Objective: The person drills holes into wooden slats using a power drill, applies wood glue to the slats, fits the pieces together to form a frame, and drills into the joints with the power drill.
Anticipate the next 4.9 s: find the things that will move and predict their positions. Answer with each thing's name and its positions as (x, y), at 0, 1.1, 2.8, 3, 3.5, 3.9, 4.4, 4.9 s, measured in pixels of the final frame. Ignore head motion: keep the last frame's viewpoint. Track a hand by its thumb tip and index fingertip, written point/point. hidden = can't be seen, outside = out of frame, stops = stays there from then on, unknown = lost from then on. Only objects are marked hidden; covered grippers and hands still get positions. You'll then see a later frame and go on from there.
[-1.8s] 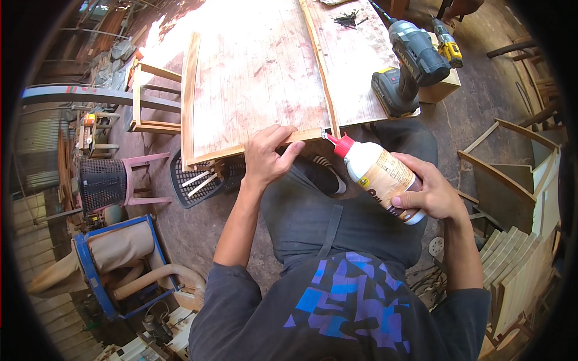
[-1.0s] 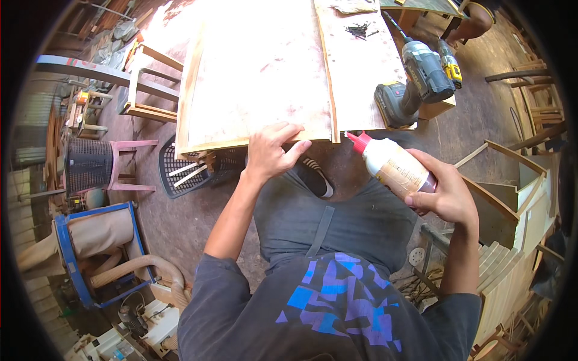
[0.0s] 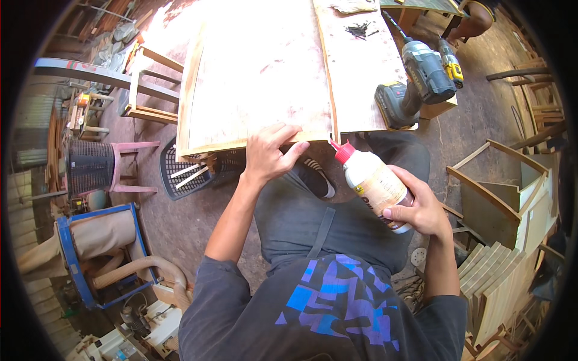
glue bottle with red cap: (376, 185) (349, 42) stops
grey Lotus cordless driver: (417, 85) (417, 85) (417, 85) (417, 85) (417, 85) (430, 112) (416, 187) (412, 177)
U-shaped wooden slat frame: (242, 143) (245, 140) (253, 149) (253, 150) (253, 147) (254, 152) (260, 149) (260, 149)
left hand: (307, 144)/(298, 133) (302, 141)/(295, 132) (319, 149)/(308, 143) (319, 150)/(308, 143) (317, 150)/(302, 144) (317, 156)/(304, 151) stops
right hand: (385, 212)/(382, 170) (350, 118)/(362, 100) (341, 148)/(343, 141) (343, 148)/(344, 143) (412, 125)/(427, 114) (420, 119)/(425, 104) (415, 189)/(401, 178) (411, 182)/(394, 172)

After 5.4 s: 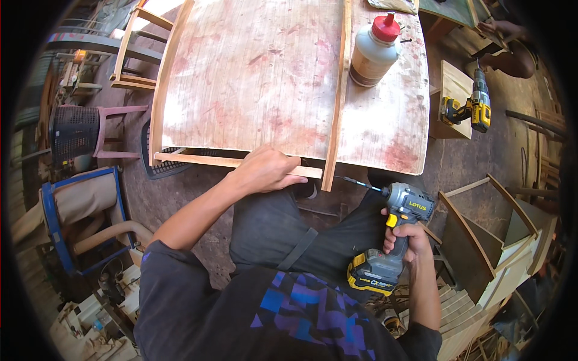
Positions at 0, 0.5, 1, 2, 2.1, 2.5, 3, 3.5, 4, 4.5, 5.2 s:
right hand: (398, 231)/(384, 211) (403, 226)/(391, 216) (404, 228)/(393, 218) (399, 227)/(389, 217) (399, 227)/(388, 217) (397, 228)/(385, 216) stops

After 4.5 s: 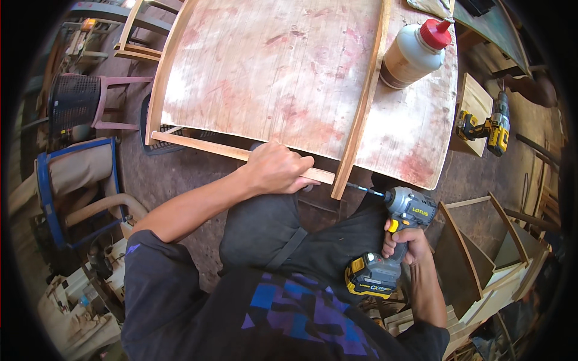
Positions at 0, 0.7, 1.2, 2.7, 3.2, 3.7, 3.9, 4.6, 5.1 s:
grey Lotus cordless driver: (401, 236) (399, 238) (406, 251) (460, 162) stops
U-shaped wooden slat frame: (239, 153) (240, 153) (241, 142) (213, 138) (209, 115) (205, 133) (147, 197) (223, 125) (220, 144)
left hand: (313, 184)/(293, 169) (315, 184)/(293, 169) (317, 181)/(297, 162) (112, 75)/(115, 77) (116, 54)/(116, 51) (118, 58)/(124, 54) (138, 70)/(133, 70) (335, 144)/(325, 125) (330, 144)/(319, 127)
right hand: (397, 237)/(387, 225) (396, 235)/(387, 224) (413, 238)/(399, 220) (341, 105)/(367, 77) (457, 152)/(482, 130) unknown

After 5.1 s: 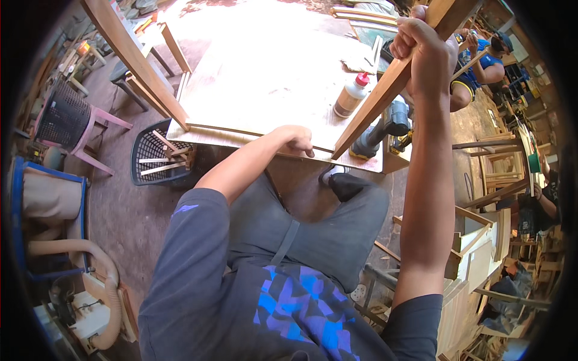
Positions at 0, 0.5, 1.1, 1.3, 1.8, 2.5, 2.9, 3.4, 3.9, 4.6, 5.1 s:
U-shaped wooden slat frame: (256, 135) (258, 141) (262, 136) (259, 138) (256, 142) (255, 135) (250, 148) (251, 139) (250, 142) (254, 145) (250, 141)
left hand: (309, 155)/(299, 148) (306, 146)/(305, 143) (308, 145)/(307, 142) (304, 146)/(303, 142) (284, 164)/(283, 159) (175, 108)/(168, 106) (174, 110)/(172, 121) (174, 103)/(174, 108) (193, 92)/(187, 94) (195, 87)/(189, 96) (190, 92)/(187, 95)
right hand: (401, 20)/(412, 21) (412, 34)/(419, 35) (409, 24)/(406, 25) (405, 23)/(404, 24) (402, 42)/(403, 37) (345, 114)/(352, 107) (326, 113)/(329, 114) (341, 126)/(342, 118) (328, 140)/(335, 133) (326, 135)/(327, 132) (333, 130)/(338, 124)

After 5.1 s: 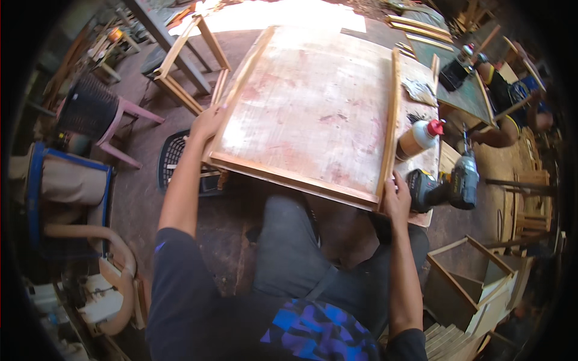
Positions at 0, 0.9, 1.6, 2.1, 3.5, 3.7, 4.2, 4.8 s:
left hand: (223, 105)/(221, 108) (222, 91)/(219, 114) (226, 90)/(223, 110) (228, 91)/(225, 95) (214, 85)/(221, 105) (219, 81)/(222, 102) (224, 81)/(223, 96) (250, 230)/(251, 228)
right hand: (387, 177)/(393, 168) (390, 144)/(378, 160) (389, 144)/(379, 158) (388, 156)/(398, 152) (398, 137)/(384, 151) (394, 137)/(382, 150) (390, 138)/(382, 148) (373, 230)/(374, 223)

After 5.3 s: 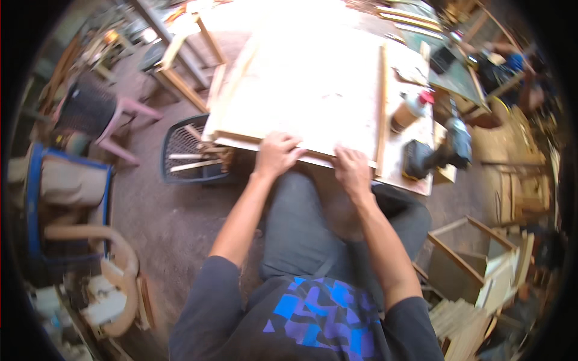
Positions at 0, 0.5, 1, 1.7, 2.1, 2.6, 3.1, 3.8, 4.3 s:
left hand: (305, 150)/(303, 140) (318, 149)/(312, 139) (314, 150)/(290, 143) (303, 153)/(285, 143) (242, 87)/(231, 85) (243, 86)/(240, 104) stops
right hand: (339, 160)/(341, 147) (347, 156)/(351, 147) (335, 152)/(342, 151) (308, 155)/(319, 153) (296, 147)/(319, 149) (302, 148)/(321, 147) (240, 135)/(257, 135) (239, 135)/(255, 137) (238, 132)/(254, 132)

